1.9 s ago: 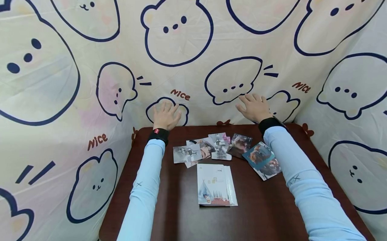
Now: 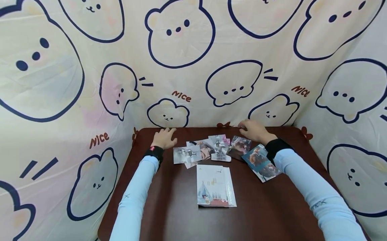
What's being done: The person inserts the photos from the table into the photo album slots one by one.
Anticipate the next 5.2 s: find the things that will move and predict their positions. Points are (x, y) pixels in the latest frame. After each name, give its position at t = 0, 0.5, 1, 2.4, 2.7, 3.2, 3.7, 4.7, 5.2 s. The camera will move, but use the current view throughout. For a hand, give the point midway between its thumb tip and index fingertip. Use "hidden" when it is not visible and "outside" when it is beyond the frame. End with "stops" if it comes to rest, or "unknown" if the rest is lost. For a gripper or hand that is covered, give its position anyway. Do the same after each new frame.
white photo album: (216, 185) (216, 185) (216, 185) (203, 185) (203, 187) stops
pale gray character photo: (187, 154) (187, 154) (187, 154) (187, 154) (187, 154) (187, 154) (188, 153) (197, 143) (211, 145)
left hand: (184, 135) (209, 178) (212, 187) (181, 171) (183, 177) (179, 160) (182, 159) (199, 160) (211, 168)
right hand: (245, 129) (226, 163) (225, 167) (216, 202) (216, 202) (216, 202) (216, 202) (215, 164) (225, 152)

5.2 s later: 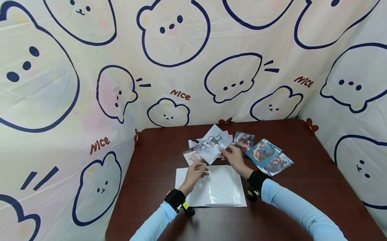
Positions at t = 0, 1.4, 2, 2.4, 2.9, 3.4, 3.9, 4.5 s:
pale gray character photo: (213, 144) (217, 150) (216, 152) (215, 152) (215, 152) (215, 158) (216, 164) (216, 180)
left hand: (213, 167) (226, 179) (226, 177) (226, 177) (226, 176) (227, 179) (226, 197) (225, 197)
right hand: (227, 150) (233, 153) (230, 152) (230, 151) (229, 148) (227, 150) (224, 149) (224, 166)

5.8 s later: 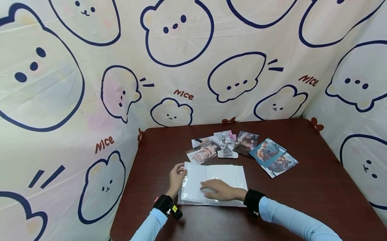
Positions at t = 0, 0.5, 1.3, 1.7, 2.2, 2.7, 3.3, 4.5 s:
pink character photo: (203, 153) (203, 153) (203, 153) (203, 152) (198, 144) (211, 159) (213, 155) (215, 149)
left hand: (192, 167) (191, 173) (200, 156) (199, 155) (195, 148) (207, 158) (215, 164) (229, 179)
right hand: (209, 192) (211, 199) (230, 188) unknown

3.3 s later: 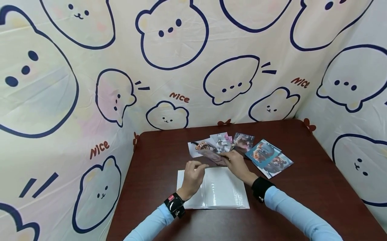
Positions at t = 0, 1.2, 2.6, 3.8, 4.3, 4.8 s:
pink character photo: (213, 157) (214, 152) (217, 158) (217, 170) (217, 182) (218, 184)
left hand: (213, 167) (227, 180) (226, 179) (231, 196) unknown
right hand: (227, 158) (229, 157) (229, 157) (225, 158) (227, 168) (227, 169)

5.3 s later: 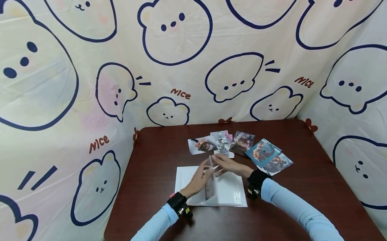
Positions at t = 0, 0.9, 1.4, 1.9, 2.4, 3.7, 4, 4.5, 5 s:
cat photo: (203, 145) (203, 145) (203, 145) (203, 145) (201, 145) (203, 146) (210, 152) (209, 155) (211, 160)
left hand: (216, 164) (189, 167) (191, 167) (206, 171) (208, 178) (214, 168) (216, 166) (212, 169) (211, 170)
right hand: (219, 158) (205, 190) (210, 178) (222, 150) (219, 146) (223, 154) (223, 164) (225, 164) (227, 158)

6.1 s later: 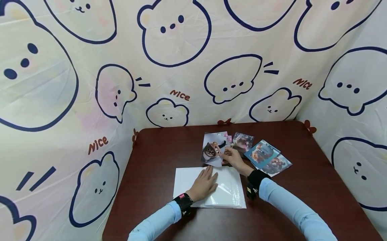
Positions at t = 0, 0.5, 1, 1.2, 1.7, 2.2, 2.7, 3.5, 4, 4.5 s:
cat photo: (214, 149) (214, 149) (217, 150) (217, 149) (219, 148) (214, 153) (217, 155) (218, 156) (216, 160) (216, 164)
left hand: (223, 179) (223, 178) (223, 178) (223, 178) (223, 178) (225, 177) (223, 176) (221, 175) (223, 177) (231, 197)

